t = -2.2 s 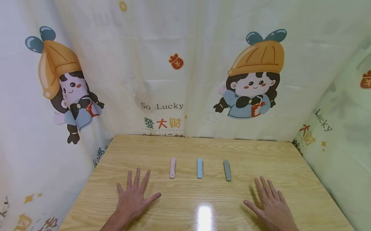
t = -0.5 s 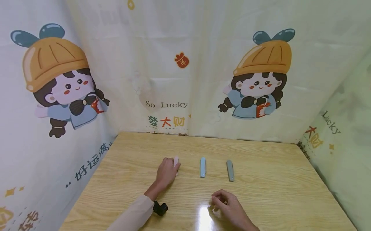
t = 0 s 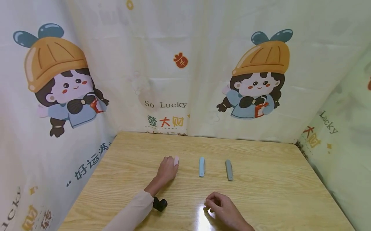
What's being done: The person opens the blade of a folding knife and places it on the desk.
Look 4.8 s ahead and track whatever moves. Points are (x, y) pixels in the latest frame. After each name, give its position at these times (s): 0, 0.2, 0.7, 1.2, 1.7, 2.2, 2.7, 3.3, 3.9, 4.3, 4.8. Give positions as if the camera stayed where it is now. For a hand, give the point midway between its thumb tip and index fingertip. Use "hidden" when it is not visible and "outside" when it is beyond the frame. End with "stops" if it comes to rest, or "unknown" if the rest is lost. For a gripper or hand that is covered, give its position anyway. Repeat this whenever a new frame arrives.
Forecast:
pink folding knife: (176, 163) (176, 163) (179, 170) (188, 178) (196, 185) (198, 190) (199, 190) (199, 191) (198, 192) (201, 195) (205, 200)
left hand: (175, 166) (175, 166) (180, 168) (189, 176) (197, 184) (200, 187) (199, 188) (200, 189) (197, 188) (199, 182) (203, 200)
right hand: (206, 204) (205, 205) (205, 203) (203, 192) (201, 186) (200, 189) (203, 191) (202, 189) (205, 191) (207, 190) (208, 191)

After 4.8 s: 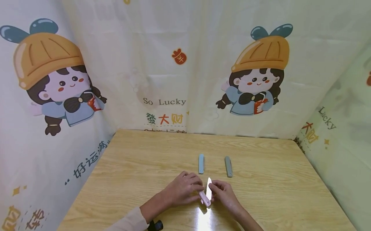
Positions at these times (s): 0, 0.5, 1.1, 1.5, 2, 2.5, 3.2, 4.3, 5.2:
pink folding knife: (205, 198) (206, 198) (205, 192) (204, 186) (205, 184) (199, 179) (185, 163) (179, 162) (178, 161)
left hand: (203, 197) (200, 198) (197, 198) (196, 195) (196, 195) (193, 188) (185, 172) (178, 167) (176, 165)
right hand: (208, 188) (210, 186) (214, 182) (215, 182) (216, 180) (215, 175) (215, 180) (210, 184) (210, 185)

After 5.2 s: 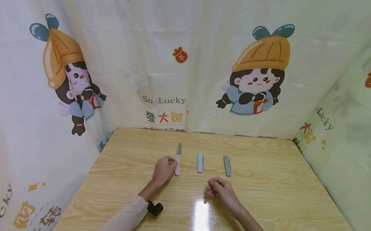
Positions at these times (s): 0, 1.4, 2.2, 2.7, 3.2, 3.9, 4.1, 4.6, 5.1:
light blue folding knife: (200, 163) (201, 163) (199, 166) (201, 169) (206, 178) (206, 181) stops
left hand: (175, 163) (200, 163) (201, 162) (203, 165) (207, 174) (207, 176) stops

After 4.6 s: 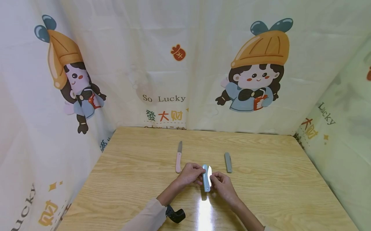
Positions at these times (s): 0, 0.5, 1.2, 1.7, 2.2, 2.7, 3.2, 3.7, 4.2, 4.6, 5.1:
light blue folding knife: (207, 178) (208, 179) (205, 180) (210, 184) (211, 186) (212, 185) (210, 179) (209, 176) (210, 177) (208, 174) (209, 169)
left hand: (206, 173) (209, 174) (204, 173) (208, 179) (208, 183) (205, 184) (201, 183) (200, 183) (202, 186) (202, 184) (207, 185)
right hand: (210, 179) (210, 175) (211, 176) (212, 173) (212, 175) (216, 173) (220, 170) (221, 170) (222, 169) (219, 167) (211, 172)

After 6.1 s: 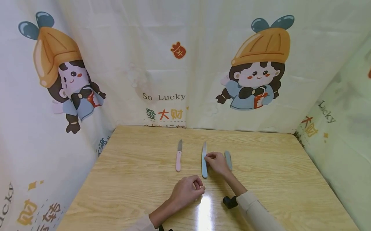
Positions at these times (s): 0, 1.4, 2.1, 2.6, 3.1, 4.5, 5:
gray folding knife: (228, 160) (228, 160) (228, 160) (228, 160) (228, 161) (221, 168) (211, 179)
left hand: (203, 191) (202, 192) (200, 186) (198, 184) (198, 187) (206, 180) (210, 180)
right hand: (205, 159) (204, 156) (207, 157) (218, 153) (227, 160) (220, 168) (210, 180)

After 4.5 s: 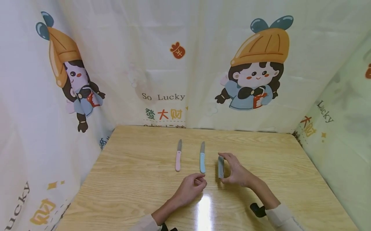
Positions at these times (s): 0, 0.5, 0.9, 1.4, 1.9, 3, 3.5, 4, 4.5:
gray folding knife: (221, 167) (211, 179) (207, 179) (207, 181) (208, 183) (206, 184) (209, 190) stops
left hand: (206, 180) (210, 180) (208, 183) (208, 184) (208, 184) (204, 178) (208, 189) (206, 189) (203, 188)
right hand: (219, 168) (209, 179) (207, 176) (209, 178) (211, 180) (211, 179) (211, 180) (211, 179) (215, 176)

